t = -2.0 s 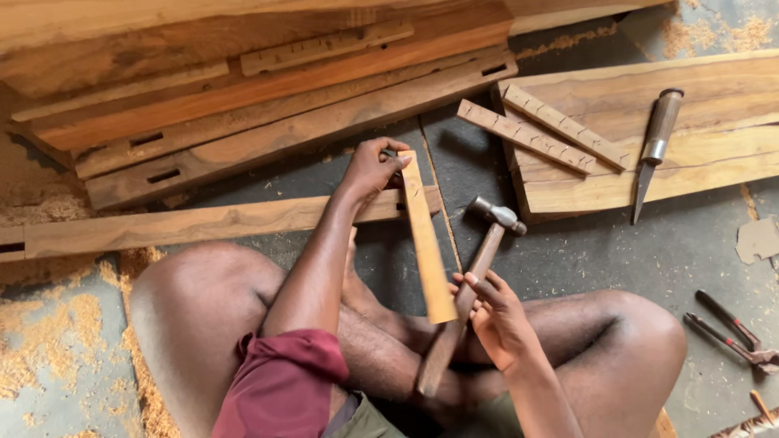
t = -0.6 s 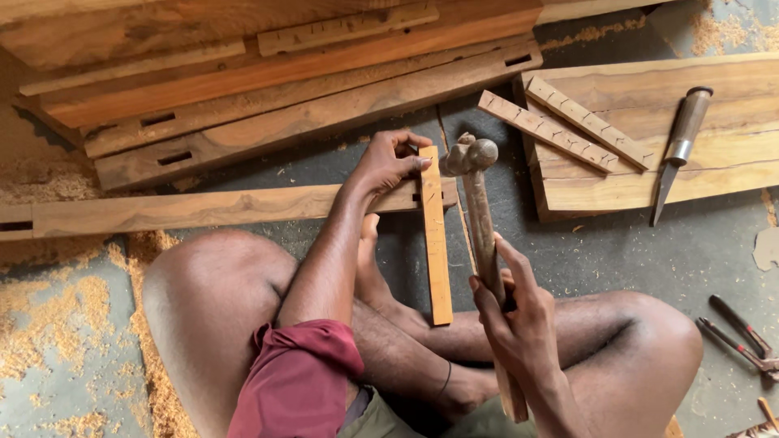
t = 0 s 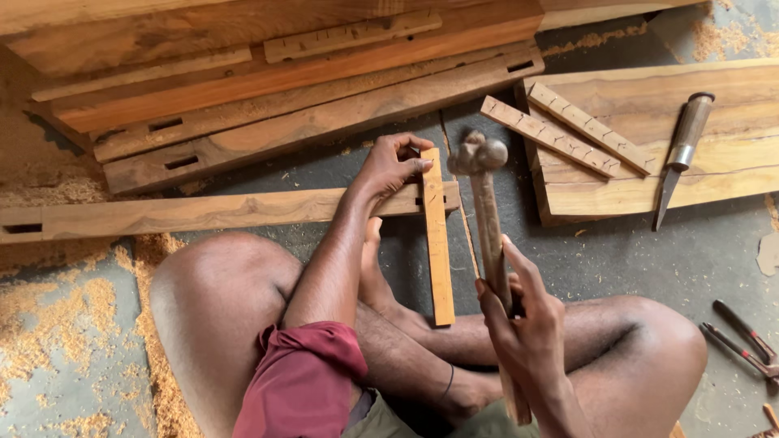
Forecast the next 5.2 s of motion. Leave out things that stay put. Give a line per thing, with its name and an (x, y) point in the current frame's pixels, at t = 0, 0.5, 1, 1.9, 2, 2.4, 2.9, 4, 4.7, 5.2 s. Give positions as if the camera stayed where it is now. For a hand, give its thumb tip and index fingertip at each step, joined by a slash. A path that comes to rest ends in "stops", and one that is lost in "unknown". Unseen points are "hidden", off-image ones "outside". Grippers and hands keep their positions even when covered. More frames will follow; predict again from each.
ball-peen hammer with wooden handle: (492, 255) (484, 258) (476, 271) (553, 272) (557, 275) (543, 277) (536, 273) (493, 234) (491, 230) (496, 220)
short wooden strip with nails: (437, 236) (435, 236) (434, 235) (455, 244) (471, 251) (441, 266) (438, 266) (441, 243) stops
long wooden beam with mortise slots: (232, 211) (232, 211) (232, 211) (232, 211) (232, 211) (232, 211) (237, 209) (233, 196) stops
left hand: (430, 169)/(429, 151) (426, 167)/(426, 149) (426, 168)/(425, 149) (436, 146)/(436, 143) (438, 165)/(438, 164) (436, 186)/(432, 174) (413, 220)/(425, 168) (415, 188)/(422, 151) (439, 209)/(424, 151) (440, 206)/(422, 150)
right hand: (479, 285)/(502, 238) (477, 285)/(499, 236) (468, 294)/(487, 250) (540, 275)/(571, 244) (542, 276)/(572, 246) (532, 279)/(554, 247) (522, 284)/(547, 247) (482, 256)/(504, 212) (481, 249)/(503, 203) (487, 242)/(509, 198)

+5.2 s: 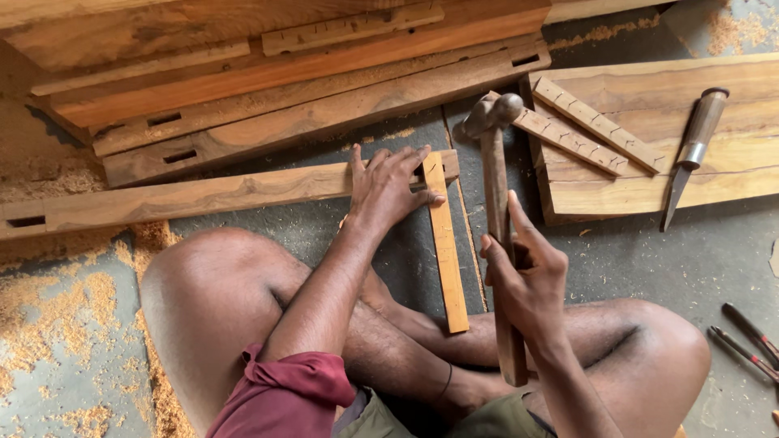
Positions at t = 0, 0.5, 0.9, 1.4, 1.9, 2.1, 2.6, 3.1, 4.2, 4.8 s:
ball-peen hammer with wooden handle: (499, 221) (494, 218) (499, 216) (512, 215) (538, 209) (534, 207) (531, 220) (523, 218) (648, 363) (671, 354)
short wooden strip with nails: (444, 241) (445, 240) (446, 241) (446, 240) (447, 243) (446, 237) (448, 239) (448, 235) (520, 272) (530, 268)
left hand: (443, 204)/(425, 146) (441, 205)/(426, 144) (443, 204)/(425, 145) (444, 202)/(426, 145) (443, 205)/(427, 149) (443, 199)/(424, 144) (445, 204)/(424, 156) (448, 205)/(427, 152) (532, 278)/(524, 262) (536, 271)/(528, 248)
right hand: (489, 245)/(514, 199) (481, 243)/(506, 193) (486, 239)/(511, 189) (501, 231)/(525, 183) (527, 213)/(528, 163) (520, 210)/(526, 156) (520, 232)/(531, 176) (505, 229)/(515, 169) (685, 417)/(667, 377) (694, 412)/(670, 368)

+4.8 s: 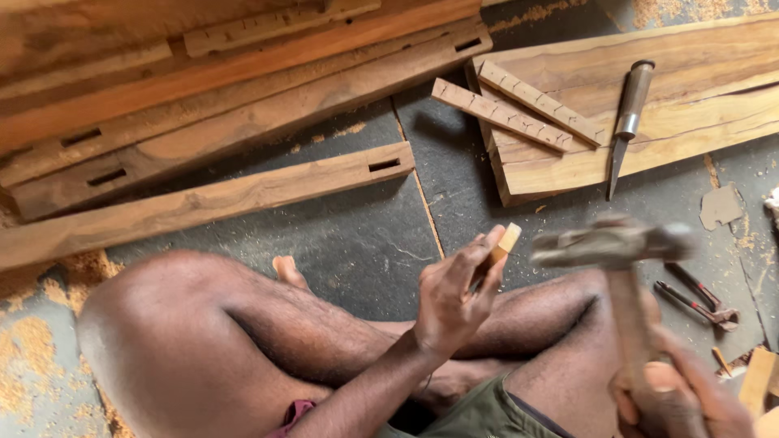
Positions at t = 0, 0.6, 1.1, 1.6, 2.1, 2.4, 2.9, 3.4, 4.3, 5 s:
ball-peen hammer with wooden handle: (631, 319) (665, 330) (659, 368) (623, 375) (656, 365) (621, 361) (603, 308) (500, 285) (498, 286) (486, 294)
short wooden strip with nails: (497, 253) (498, 275) (505, 312) (506, 315) (500, 305) (498, 292) (415, 160) (319, 124) (359, 85) (394, 123)
left hand: (503, 255)/(494, 234) (503, 282)/(494, 262) (508, 297)/(512, 295) (497, 294)/(509, 291) (510, 298)/(507, 280) (506, 288)/(505, 274) (458, 183)/(468, 148) (366, 158)/(400, 107) (391, 103)/(359, 48) (404, 109)/(398, 114)
right hand: (654, 370)/(629, 331) (681, 378)/(684, 336) (675, 433)/(674, 381) (658, 428)/(662, 379) (659, 428)/(659, 381) (642, 421)/(636, 379) (616, 349)/(597, 315) (501, 280)/(487, 275) (492, 291)/(488, 271) (473, 309)/(479, 274)

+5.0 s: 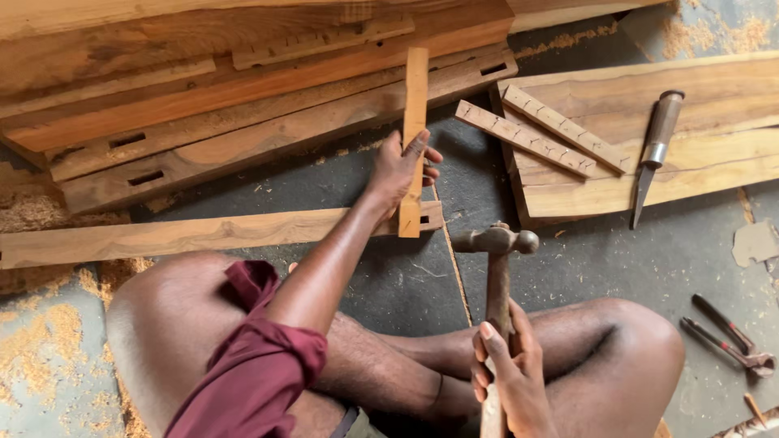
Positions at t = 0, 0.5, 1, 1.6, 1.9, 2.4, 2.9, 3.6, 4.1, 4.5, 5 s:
ball-peen hammer with wooden handle: (497, 314) (491, 317) (463, 304) (464, 299) (452, 304) (451, 300) (455, 302) (454, 297) (455, 303) (451, 304) (491, 302)
short wooden strip with nails: (414, 142) (406, 143) (413, 145) (413, 146) (413, 151) (413, 149) (414, 148) (411, 149) (411, 149) (410, 152) (536, 156)
left hand: (423, 130)/(418, 135) (408, 129)/(408, 132) (419, 131)/(392, 122) (419, 134)/(408, 133) (418, 137)/(406, 134) (419, 137)/(408, 136) (418, 136)/(413, 140) (417, 137)/(406, 135) (417, 136)/(399, 131) (416, 138)/(408, 142) (504, 161)/(519, 143)
right hand: (483, 327)/(491, 294) (471, 337)/(488, 295) (446, 302)/(464, 253) (449, 307)/(470, 258) (444, 308)/(460, 261) (443, 312)/(459, 263) (446, 312)/(462, 264) (442, 302)/(460, 256) (442, 305)/(463, 256) (440, 310)/(459, 258) (477, 294)/(499, 267)

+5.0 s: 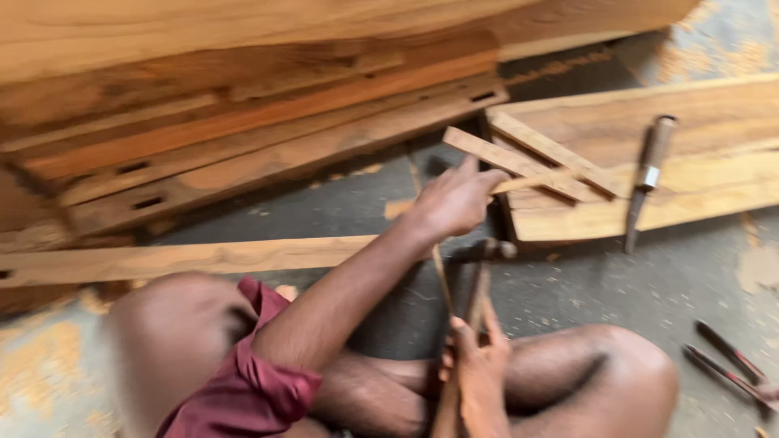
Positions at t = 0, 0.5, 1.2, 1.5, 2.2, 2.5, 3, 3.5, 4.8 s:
ball-peen hammer with wooden handle: (469, 328) (469, 331) (458, 333) (459, 335) (457, 353) (449, 342) (430, 343) (416, 339) (420, 333)
short wooden strip with nails: (523, 183) (551, 138) stops
short wooden strip with nails: (316, 75) (316, 75) (365, 140) (388, 190) (397, 169) stops
left hand: (484, 188)/(500, 171) (382, 90)/(373, 46) (317, 127)/(333, 105) (383, 185)/(397, 172) (412, 193)/(398, 170) (408, 197)/(392, 167) (405, 199)/(392, 171) (400, 196)/(393, 176) (398, 192)/(391, 175)
right hand: (453, 320)/(479, 293) (459, 306)/(472, 289) (454, 306)/(462, 293) (450, 307)/(459, 301) (447, 327)/(461, 305) (434, 342)/(457, 299) (419, 354)/(443, 308) (408, 343)/(430, 301) (408, 338)/(431, 294)

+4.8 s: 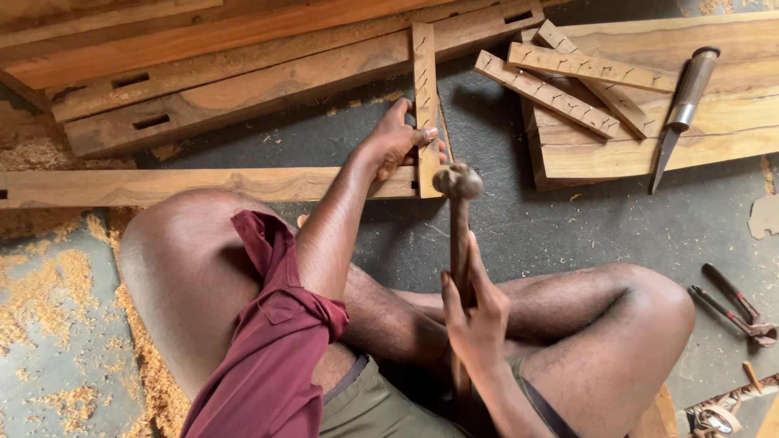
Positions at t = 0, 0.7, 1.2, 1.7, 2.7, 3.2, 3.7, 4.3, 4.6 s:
ball-peen hammer with wooden handle: (460, 268) (519, 271) (510, 286) (504, 290) (482, 277) (468, 282) (464, 278) (476, 271) (501, 242)
short wooden strip with nails: (426, 109) (450, 132) (435, 172) (414, 149) (429, 149) stops
left hand: (433, 124)/(423, 107) (455, 144)/(433, 99) (450, 186)/(432, 166) (417, 167)/(408, 148) (432, 171)/(425, 141) (432, 138)/(422, 123) stops
right hand: (446, 273)/(474, 228) (504, 267)/(540, 231) (507, 260)/(522, 232) (506, 259)/(510, 245) (469, 277)/(490, 234) (456, 288)/(479, 238) (455, 304)/(460, 265) (463, 290)/(474, 246) (480, 281)/(495, 235)

